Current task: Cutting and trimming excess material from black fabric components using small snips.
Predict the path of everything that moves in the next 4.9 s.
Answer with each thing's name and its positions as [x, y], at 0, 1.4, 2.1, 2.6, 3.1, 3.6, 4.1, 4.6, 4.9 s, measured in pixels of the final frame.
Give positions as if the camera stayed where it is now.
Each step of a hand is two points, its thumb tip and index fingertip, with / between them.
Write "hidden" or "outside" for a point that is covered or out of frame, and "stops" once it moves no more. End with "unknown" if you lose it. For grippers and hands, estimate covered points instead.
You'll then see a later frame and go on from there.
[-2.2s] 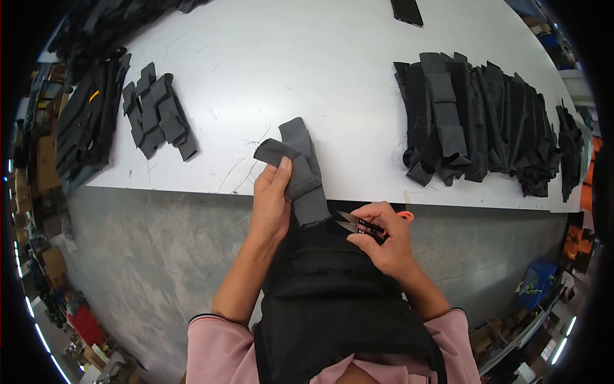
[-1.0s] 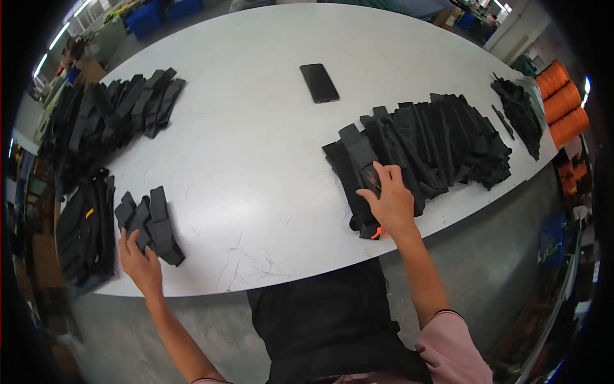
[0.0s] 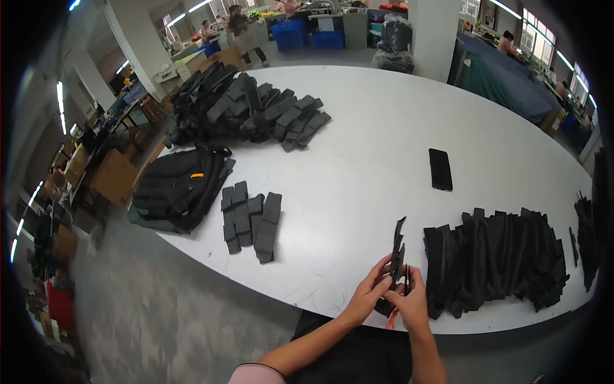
dark grey looped fabric strap: [396, 264] [385, 286] [369, 272] [371, 276] [366, 272] [362, 273] [364, 273] [353, 292] [352, 295]
black thread snips with orange ribbon: [407, 279] [406, 285] [398, 261] [394, 266] [395, 272] [382, 278] [380, 273] [377, 282] [386, 299]
left hand: [389, 278]/[390, 257] [384, 291]/[381, 269] [361, 266]/[358, 249] [362, 271]/[360, 257] [351, 266]/[358, 260] [370, 297]/[355, 265] [365, 290]/[351, 269] [345, 279]/[352, 281] [343, 277]/[351, 285]
right hand: [382, 292]/[398, 270] [386, 288]/[392, 279] [379, 274]/[385, 255] [375, 274]/[380, 257] [372, 275]/[378, 267] [369, 280]/[364, 270] [363, 279]/[372, 263] [366, 292]/[361, 281] [370, 300]/[379, 285]

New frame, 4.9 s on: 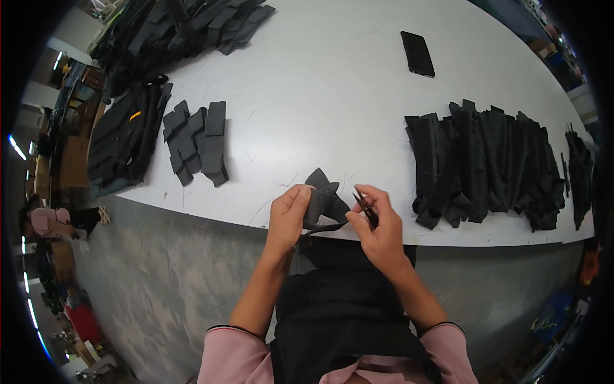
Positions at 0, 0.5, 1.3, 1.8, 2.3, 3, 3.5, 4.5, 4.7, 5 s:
dark grey looped fabric strap: [321, 209] [321, 216] [322, 228] [317, 242] [313, 253] [318, 255] [344, 225] [323, 204] stops
black thread snips with orange ribbon: [366, 209] [341, 215] [349, 218] [342, 232] [336, 238] [342, 241] [355, 257] [347, 233] [346, 231] [357, 233]
left hand: [306, 187]/[319, 194] [307, 194]/[321, 204] [317, 200]/[329, 212] [325, 210]/[333, 223] [330, 216]/[334, 231] [332, 224]/[336, 239] [335, 219]/[337, 204] [330, 227]/[316, 205] [332, 229]/[320, 205] [334, 228]/[323, 203]
right hand: [346, 212]/[354, 191] [346, 222]/[341, 202] [354, 226]/[350, 211] [355, 231]/[344, 223] [353, 237]/[337, 234] [355, 246]/[344, 239] [357, 250]/[350, 239] [350, 242]/[352, 226] [350, 243]/[349, 225] [356, 241]/[356, 226]

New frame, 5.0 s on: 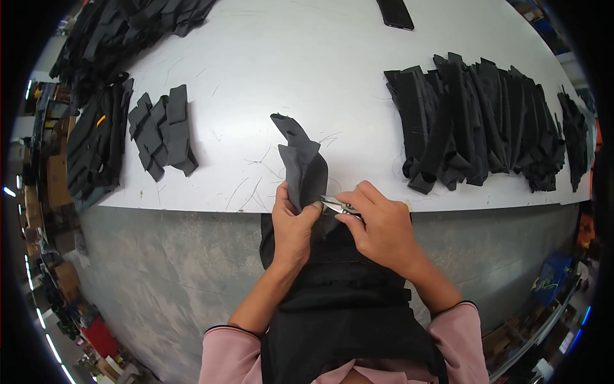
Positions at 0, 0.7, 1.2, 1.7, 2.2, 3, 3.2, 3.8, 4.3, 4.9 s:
dark grey looped fabric strap: [306, 179] [308, 179] [306, 179] [290, 171] [288, 173] [287, 175] [287, 174] [292, 176] [301, 181] [313, 182]
black thread snips with orange ribbon: [343, 207] [343, 203] [342, 209] [335, 220] [328, 228] [330, 233] [328, 232] [334, 214] [345, 204] [361, 215]
left hand: [318, 204]/[303, 176] [321, 205]/[306, 177] [315, 202]/[298, 172] [269, 170]/[306, 161] [262, 170]/[297, 157] [267, 171]/[297, 157] [270, 174]/[299, 159] [280, 182]/[303, 165] [287, 182]/[306, 176] [296, 180]/[313, 178]
right hand: [344, 217]/[342, 200] [341, 209]/[340, 197] [341, 212]/[336, 195] [325, 226]/[330, 210] [326, 236]/[328, 219] [327, 233]/[327, 223] [328, 232]/[328, 221] [328, 212]/[332, 202] [346, 210]/[350, 195] [354, 225]/[352, 212]

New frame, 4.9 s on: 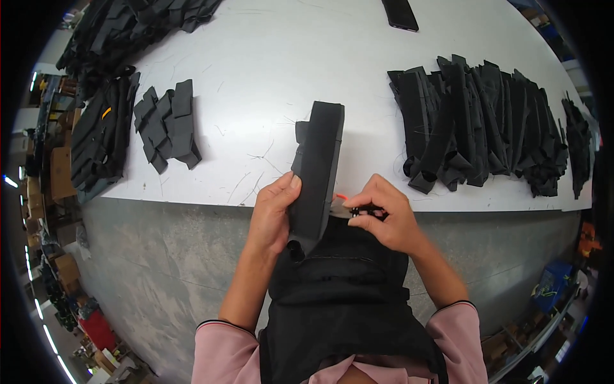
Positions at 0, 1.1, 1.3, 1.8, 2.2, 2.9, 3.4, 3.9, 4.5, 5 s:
dark grey looped fabric strap: [314, 178] [317, 177] [315, 179] [315, 181] [309, 178] [306, 177] [312, 180] [305, 184] [303, 179] [306, 191]
black thread snips with orange ribbon: [361, 211] [353, 205] [354, 208] [351, 205] [340, 209] [321, 216] [316, 219] [320, 222] [326, 214] [351, 212]
left hand: [297, 175]/[314, 174] [299, 174]/[315, 173] [300, 176]/[319, 175] [303, 180]/[321, 182] [298, 179]/[314, 184] [307, 185]/[336, 178] [313, 191]/[338, 182] [299, 183]/[329, 185] [279, 175]/[295, 191] [293, 178]/[313, 176]
right hand: [353, 221]/[351, 208] [353, 211]/[356, 200] [352, 212]/[358, 201] [341, 211]/[345, 197] [338, 213]/[343, 199] [318, 214]/[321, 202] [315, 219]/[315, 208] [317, 226]/[320, 212] [333, 216]/[331, 207] [336, 221]/[346, 196]

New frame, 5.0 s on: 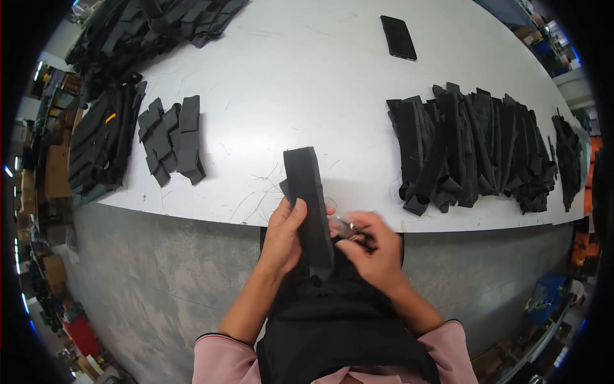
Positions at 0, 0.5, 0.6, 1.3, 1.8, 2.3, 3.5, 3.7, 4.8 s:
dark grey looped fabric strap: [310, 211] [317, 219] [318, 219] [321, 224] [333, 243] [325, 238] [319, 208] [319, 208] [320, 218]
black thread snips with orange ribbon: [352, 231] [351, 207] [351, 207] [339, 210] [371, 184] [362, 195] [373, 202] [374, 194] [355, 214]
left hand: [298, 199]/[316, 198] [310, 201]/[322, 200] [311, 202]/[324, 201] [329, 218]/[331, 207] [324, 221]/[348, 205] [324, 202]/[340, 189] [331, 211]/[331, 187] [333, 212]/[332, 186] [329, 210]/[328, 205]
right hand: [337, 240]/[348, 217] [352, 213]/[355, 197] [352, 212]/[354, 199] [341, 217]/[341, 201] [352, 200]/[349, 197] [359, 199]/[361, 190] [366, 204]/[376, 192] [364, 197]/[368, 188] [346, 215]/[351, 202]

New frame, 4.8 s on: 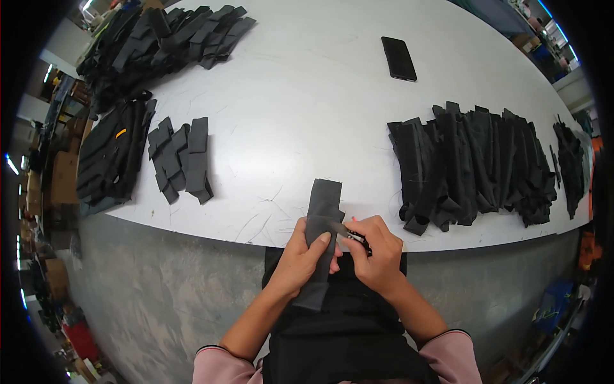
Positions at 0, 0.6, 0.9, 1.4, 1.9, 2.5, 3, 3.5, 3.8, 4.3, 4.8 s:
dark grey looped fabric strap: [320, 240] [314, 222] [319, 222] [319, 224] [317, 226] [325, 234] [326, 239] [328, 238] [328, 239] [324, 234] [331, 229]
black thread snips with orange ribbon: [353, 236] [335, 231] [343, 226] [345, 239] [347, 232] [340, 228] [341, 230] [342, 231] [344, 230] [358, 237] [348, 243]
left hand: [329, 233]/[328, 227] [314, 233]/[303, 207] [316, 233]/[308, 216] [328, 231]/[319, 231] [319, 229]/[318, 238] [325, 236]/[327, 250] [327, 240]/[327, 254] [328, 237]/[330, 252] [329, 238]/[330, 253] [326, 231]/[329, 243] [332, 229]/[329, 230]
right hand: [345, 237]/[349, 225] [335, 234]/[338, 223] [333, 227]/[340, 217] [337, 236]/[337, 231] [338, 240]/[342, 218] [346, 237]/[344, 219] [351, 238]/[345, 224] [350, 240]/[347, 224] [350, 238]/[348, 223] [363, 243]/[361, 229] [338, 239]/[339, 230]

